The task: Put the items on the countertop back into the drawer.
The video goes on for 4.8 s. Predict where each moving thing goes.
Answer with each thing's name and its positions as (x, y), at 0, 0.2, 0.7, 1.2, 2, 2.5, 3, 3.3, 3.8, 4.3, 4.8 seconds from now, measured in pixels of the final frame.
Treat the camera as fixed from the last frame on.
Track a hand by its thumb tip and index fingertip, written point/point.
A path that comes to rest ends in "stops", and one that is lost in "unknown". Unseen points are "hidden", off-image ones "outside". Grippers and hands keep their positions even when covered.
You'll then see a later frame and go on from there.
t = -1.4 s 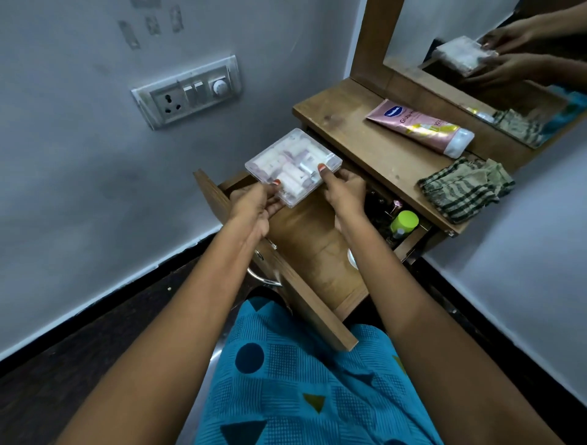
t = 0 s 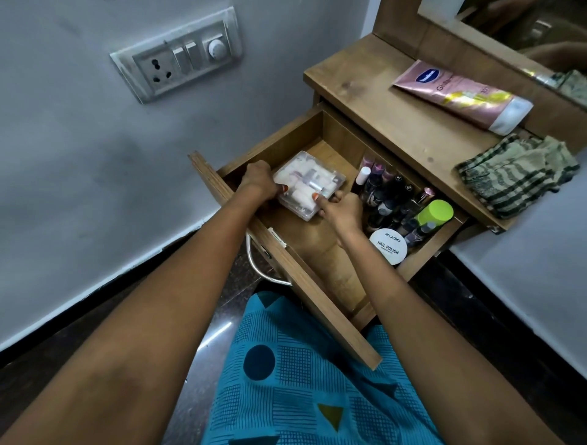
clear plastic box: (308, 184) (310, 185) (308, 182) (313, 168) (317, 165) stops
pink Vaseline lotion tube: (462, 97) (462, 97) (462, 97) (462, 97) (462, 97) (462, 97) (463, 95) (464, 96) (460, 94) (424, 125) (355, 200)
left hand: (287, 185)/(270, 180) (286, 188)/(272, 182) (272, 183)/(263, 179) (284, 175)/(275, 171) (297, 176)/(293, 172) (341, 141)/(339, 126) (408, 97)/(400, 88) (409, 73)/(400, 69) (395, 73)/(391, 74) (345, 108)/(348, 104) (291, 173)/(286, 164)
right hand: (307, 196)/(313, 205) (308, 202)/(319, 196) (304, 214)/(322, 197) (307, 198)/(317, 188) (323, 198)/(321, 187) (376, 160)/(373, 147) (499, 120)/(526, 92) (501, 118)/(532, 90) (493, 118)/(520, 87) (451, 154)/(481, 119) (376, 231)/(395, 199)

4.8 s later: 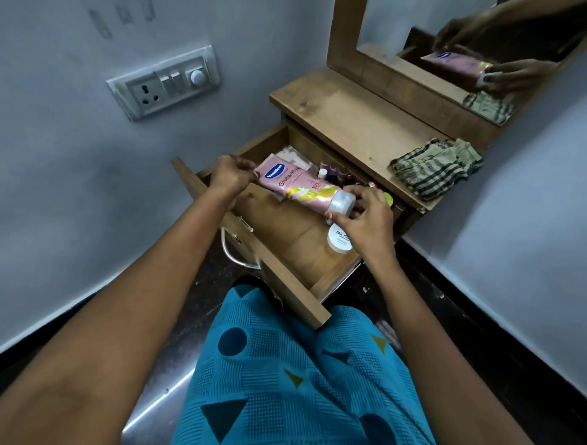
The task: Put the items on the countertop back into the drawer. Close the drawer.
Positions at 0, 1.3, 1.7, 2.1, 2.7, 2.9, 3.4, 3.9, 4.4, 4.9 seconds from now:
pink Vaseline lotion tube: (304, 186) (283, 234) (283, 243) (283, 243) (252, 266) (252, 266) (252, 266) (252, 266) (252, 266) hidden
wooden drawer with metal handle: (289, 223) (289, 223) (289, 223) (289, 223) (289, 223) (289, 223) (290, 221) (292, 220) (319, 198) (346, 176)
left hand: (258, 173)/(254, 167) (264, 215)/(254, 205) (266, 218)/(258, 212) (263, 219)/(256, 211) (225, 200)/(235, 189) (204, 231)/(214, 219) (222, 259)/(232, 245) (220, 253)/(232, 241) (256, 228)/(267, 218) (300, 196)/(308, 187)
right hand: (327, 216)/(341, 190) (295, 250)/(304, 240) (293, 262)/(307, 255) (296, 261)/(301, 243) (281, 238)/(272, 233) (248, 247)/(241, 237) (242, 272)/(235, 260) (235, 309)/(242, 285) (276, 261)/(279, 250) (314, 212)/(317, 212)

